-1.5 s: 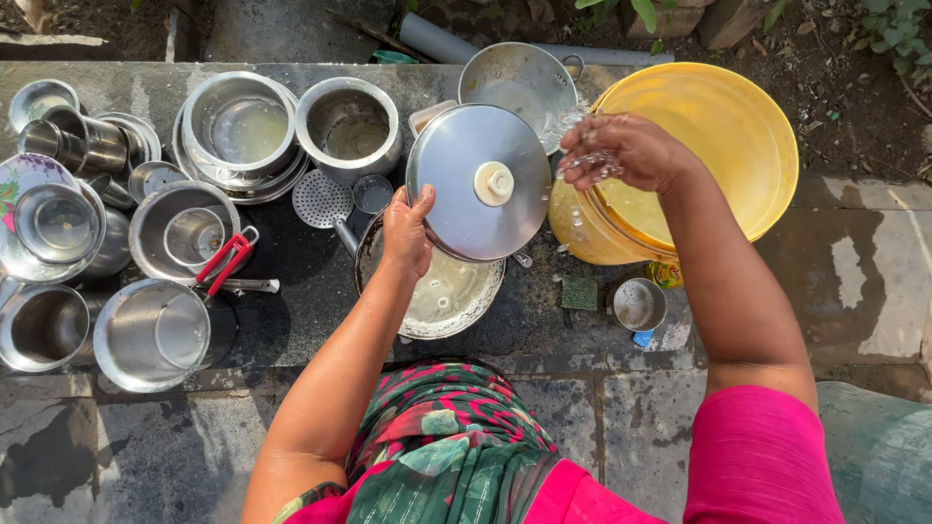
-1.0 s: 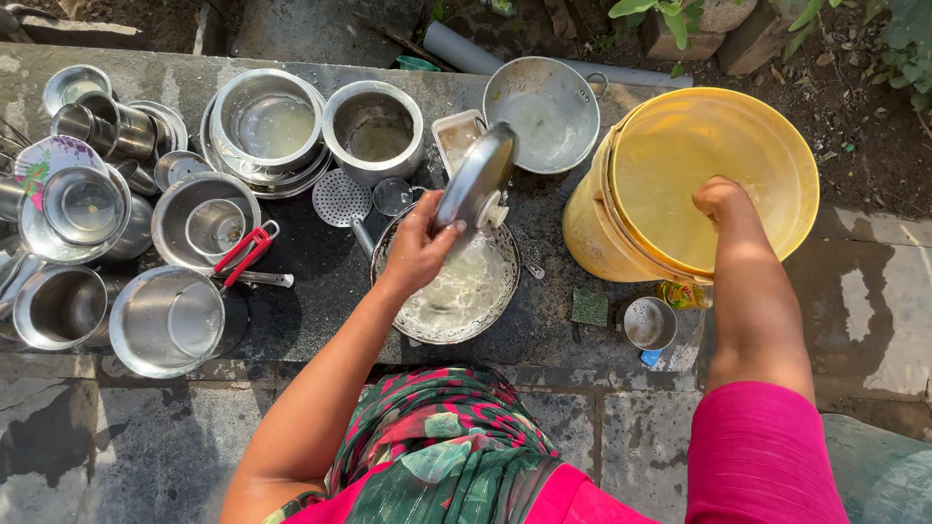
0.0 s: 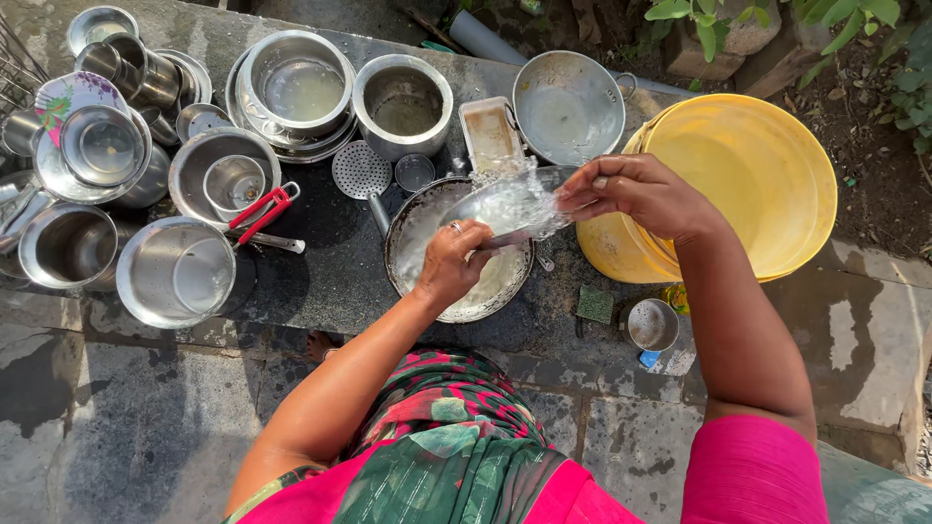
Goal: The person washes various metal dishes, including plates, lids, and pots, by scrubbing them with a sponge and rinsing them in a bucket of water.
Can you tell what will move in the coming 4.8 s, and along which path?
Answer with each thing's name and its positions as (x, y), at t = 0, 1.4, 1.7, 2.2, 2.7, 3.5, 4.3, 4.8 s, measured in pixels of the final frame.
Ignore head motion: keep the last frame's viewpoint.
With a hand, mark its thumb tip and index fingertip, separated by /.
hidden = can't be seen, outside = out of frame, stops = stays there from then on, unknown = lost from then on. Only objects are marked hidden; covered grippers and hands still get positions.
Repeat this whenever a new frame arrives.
steel lid with cream knob: (507, 208) outside outside outside hidden hidden hidden hidden
steel saucepan with red handle: (181, 272) (181, 272) (181, 272) (181, 272) (181, 272) (239, 296) (329, 273) (310, 276)
left hand: (489, 252)/(490, 243) outside outside outside (146, 297)/(142, 275) (261, 345)/(270, 331) (354, 315)/(361, 299) (347, 342)/(336, 298)
right hand: (606, 180)/(587, 186) (589, 241)/(645, 202) (465, 254)/(496, 229) (344, 363)/(349, 348) outside/(210, 512) (428, 309)/(431, 300) (429, 316)/(440, 275) (435, 313)/(445, 277)

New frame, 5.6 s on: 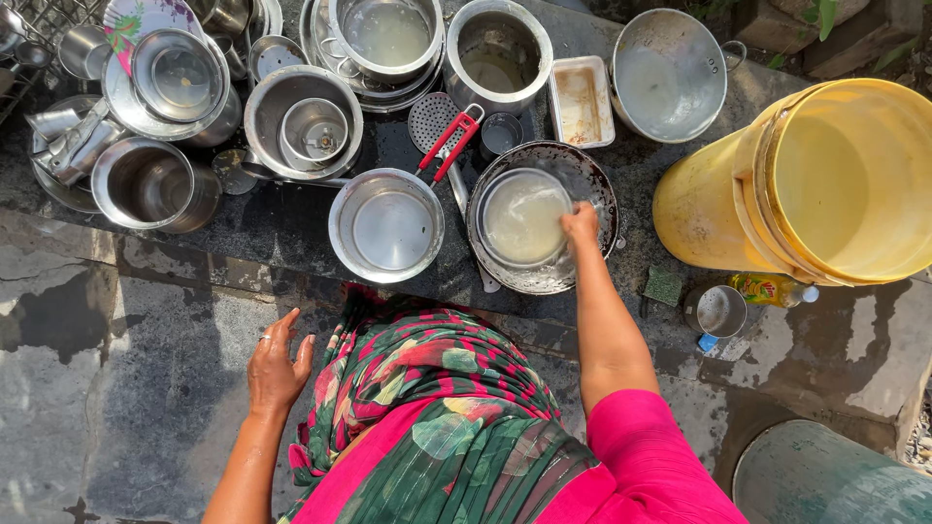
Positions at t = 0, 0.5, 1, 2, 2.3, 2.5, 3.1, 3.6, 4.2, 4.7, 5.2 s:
pair of steel plates: (524, 218) (542, 214) (516, 223) (518, 227) (533, 211) (559, 201) (600, 223) (825, 189) (785, 185) (769, 165) (773, 160)
left hand: (311, 338)/(295, 310) (316, 325)/(304, 296) (309, 347)/(295, 319) (307, 349)/(295, 321) (308, 342)/(299, 314) (313, 336)/(305, 308) (339, 320)/(334, 291) (367, 308)/(363, 281) (374, 335)/(369, 314) (374, 345)/(369, 327) (368, 359)/(362, 340)
right hand: (558, 215)/(570, 204) (572, 206)/(595, 198) (533, 212)/(567, 218) (547, 219)/(564, 218) (565, 211)/(580, 202) (590, 200)/(604, 194) (636, 244)/(638, 248) (860, 225)/(880, 249) (803, 191)/(824, 200) (770, 189)/(780, 195) (794, 166)/(806, 166)

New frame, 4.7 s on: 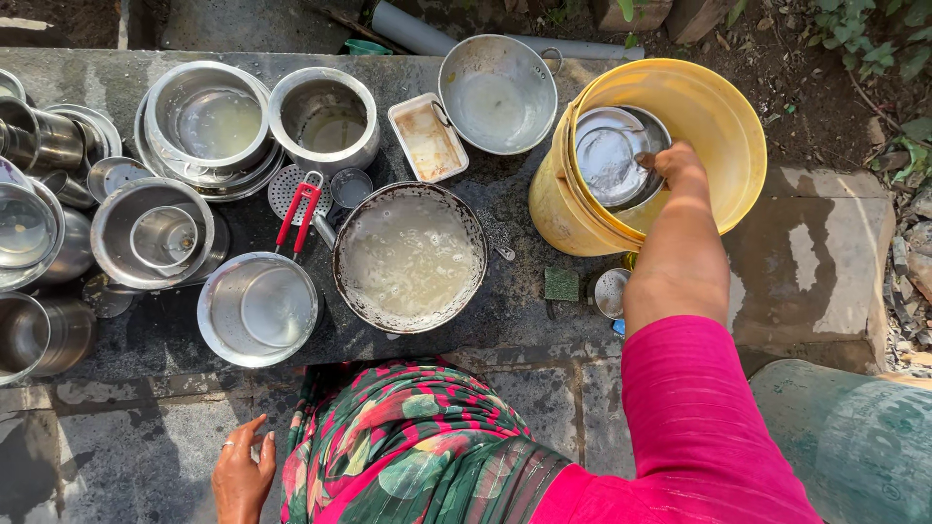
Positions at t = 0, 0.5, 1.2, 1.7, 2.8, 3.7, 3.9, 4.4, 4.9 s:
pair of steel plates: (619, 157) (619, 152) (641, 129) (410, 238) outside outside outside outside hidden
left hand: (269, 436)/(262, 419) (267, 451)/(259, 434) (311, 342)/(310, 329) (345, 266)/(392, 252) outside outside outside outside (108, 352)/(97, 335)
right hand: (630, 178)/(645, 180) (641, 153)/(654, 149) (683, 139)/(696, 122) (470, 231)/(477, 225) (167, 356)/(132, 330) (253, 329)/(248, 304) (256, 329)/(253, 306) (266, 330)/(262, 309) (432, 273)/(430, 269)

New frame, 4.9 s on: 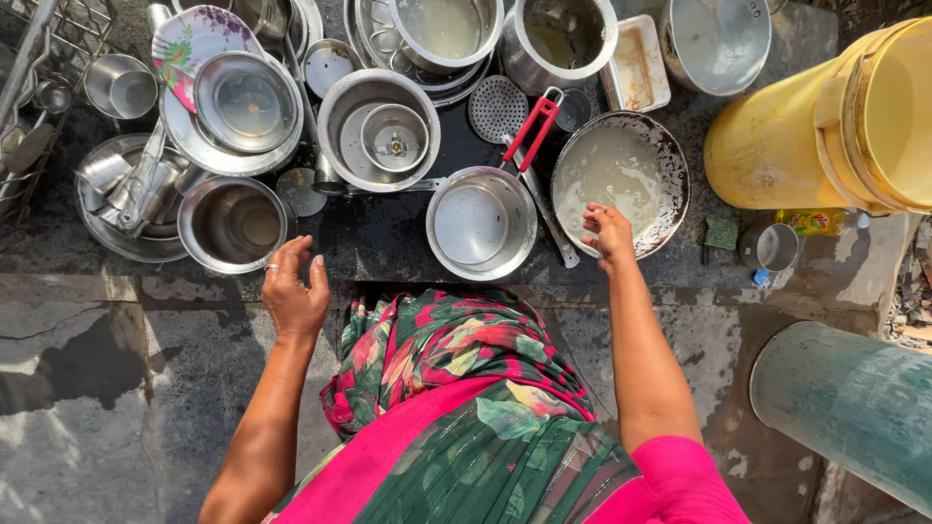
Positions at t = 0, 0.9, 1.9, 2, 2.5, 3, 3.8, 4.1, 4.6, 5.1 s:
steel saucepan with red handle: (481, 223) (483, 225) (504, 164) (526, 164) (597, 192) (623, 207) (599, 219) (606, 237) (590, 249) (521, 281)
dark worn scrubbing pad: (712, 255) (712, 255) (706, 261) (714, 257) (710, 254) (756, 265) (771, 235) (747, 237) (711, 263) (603, 291)
green square scouring pad: (721, 233) (721, 233) (721, 233) (721, 233) (730, 244) (762, 257) (718, 246) stops
left hand: (317, 259)/(307, 239) (508, 286)/(493, 266) (457, 211)/(449, 184) (476, 213)/(470, 176) (553, 216)/(552, 211) (578, 232)/(581, 223) (558, 247)/(559, 235) (557, 252)/(555, 239) (518, 251)/(537, 269) (445, 295)/(468, 309)
right hand: (597, 209)/(590, 206) (613, 251)/(599, 242) (701, 262)/(707, 254) (710, 259)/(728, 251) (698, 256)/(729, 257) (754, 271)/(777, 251) (772, 246)/(785, 232) (755, 248)/(757, 229) (717, 283)/(727, 257) (613, 316)/(608, 290)

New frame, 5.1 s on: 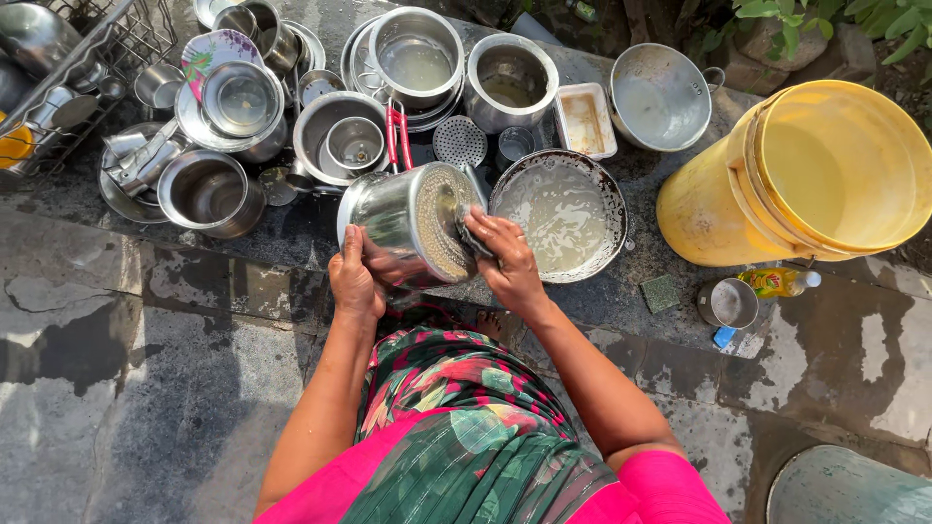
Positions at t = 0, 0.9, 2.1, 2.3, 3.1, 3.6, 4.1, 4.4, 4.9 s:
steel saucepan with red handle: (411, 224) (354, 221) (399, 238) (400, 237) (379, 238) (347, 211) (331, 197) (311, 206) (306, 210)
dark worn scrubbing pad: (472, 233) (419, 238) (410, 204) (404, 213) (384, 239) (373, 255) (423, 217) (424, 222) (424, 234)
left hand: (347, 226)/(368, 246) (292, 232)/(320, 242) (341, 259)/(375, 284) (344, 269)/(384, 285) (326, 268)/(368, 268) (294, 240)/(326, 235) (248, 253)/(276, 228) (242, 264)/(265, 233) (235, 267)/(254, 232)
right hand: (480, 256)/(462, 216) (432, 258)/(405, 216) (404, 261)/(389, 196) (392, 309)/(353, 239) (394, 303)/(355, 230) (387, 299)/(344, 286) (412, 231)/(419, 189) (428, 238)/(434, 221) (437, 260)/(418, 251)

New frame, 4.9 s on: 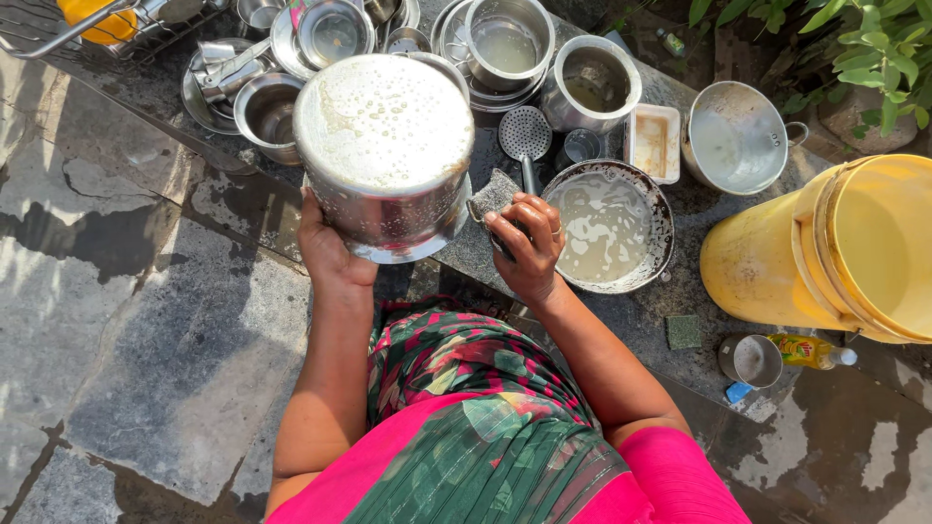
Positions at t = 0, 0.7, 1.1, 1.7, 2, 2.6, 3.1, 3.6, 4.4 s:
steel saucepan with red handle: (386, 153) (397, 153) (461, 198) (419, 182) (412, 164) (411, 188) (443, 211) (474, 240) (446, 229)
dark worn scrubbing pad: (497, 204) (473, 215) (478, 204) (486, 189) (490, 182) (469, 194) (451, 204) (482, 213) (508, 221)
left hand: (306, 186)/(332, 160) (331, 189)/(355, 167) (382, 199)/(408, 188) (355, 203)/(378, 186) (352, 197)/(377, 176) (350, 200)/(386, 212) (438, 239)/(429, 223) (473, 255)/(454, 247) (478, 259)/(476, 262)
right hand: (499, 234)/(490, 216) (456, 255)/(483, 193) (544, 117)/(480, 94) (502, 136)/(476, 112) (476, 200)/(507, 140) (428, 222)/(409, 195) (442, 211)/(428, 180) (512, 170)/(478, 180) (499, 218)/(500, 214)

